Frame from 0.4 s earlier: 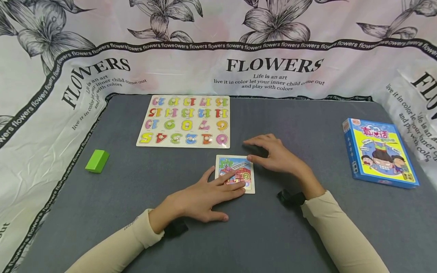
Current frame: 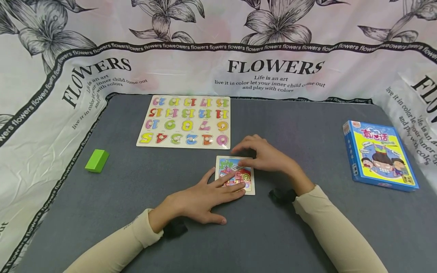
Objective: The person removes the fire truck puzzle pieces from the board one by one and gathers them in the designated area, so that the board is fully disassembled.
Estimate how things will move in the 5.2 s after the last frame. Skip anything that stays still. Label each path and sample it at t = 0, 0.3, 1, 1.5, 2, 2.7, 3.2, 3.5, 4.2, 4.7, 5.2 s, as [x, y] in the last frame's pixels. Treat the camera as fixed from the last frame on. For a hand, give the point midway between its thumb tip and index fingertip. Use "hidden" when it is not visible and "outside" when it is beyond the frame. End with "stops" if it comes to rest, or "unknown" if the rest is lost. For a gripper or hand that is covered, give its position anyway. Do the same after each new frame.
right hand: [238, 160] [231, 163] stops

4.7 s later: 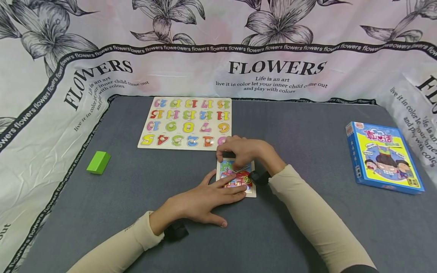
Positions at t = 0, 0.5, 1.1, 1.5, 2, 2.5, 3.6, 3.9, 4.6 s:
right hand: [232, 166] [231, 165] [227, 165] [228, 165] [229, 163] [229, 163] [229, 163] [229, 162] [231, 156]

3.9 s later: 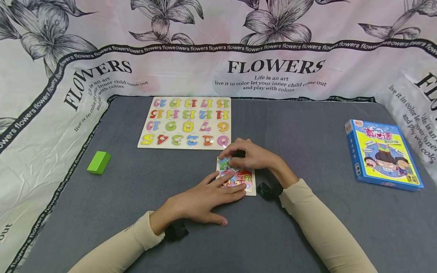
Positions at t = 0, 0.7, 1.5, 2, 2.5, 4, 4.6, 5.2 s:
blue jigsaw corner piece with green tree: [225, 163] [227, 160] [250, 126] [249, 123] [249, 119] [249, 111] stops
right hand: [228, 161] [231, 155] [254, 122] [252, 121] [254, 119] [258, 111] [262, 123] [265, 131]

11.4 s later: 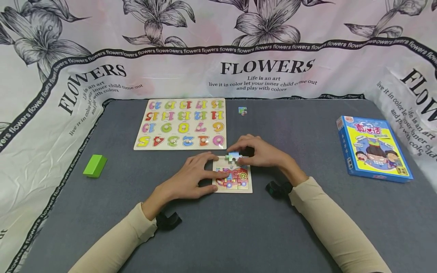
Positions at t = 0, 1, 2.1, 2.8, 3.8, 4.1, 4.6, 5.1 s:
blue jigsaw edge piece with green tab: [234, 156] [263, 119] [260, 114] [259, 111] stops
right hand: [236, 157] [265, 120] [266, 114] [265, 111] [265, 109] [265, 109] [267, 111] [251, 141]

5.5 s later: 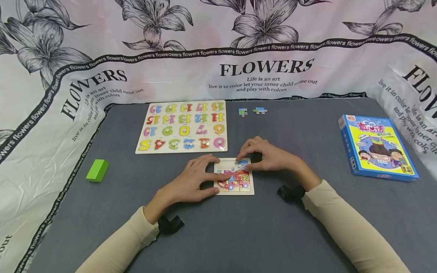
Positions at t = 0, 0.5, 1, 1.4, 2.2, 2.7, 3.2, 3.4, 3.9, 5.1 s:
blue jigsaw corner piece with ladder tip: [243, 165] [243, 165] [243, 165] [243, 165] [243, 165] [243, 165] [243, 165] [243, 164] [245, 160] [266, 137]
right hand: [244, 166] [244, 172] [244, 172] [244, 173] [242, 169] [244, 168] [244, 167] [244, 167] [245, 162] [267, 137]

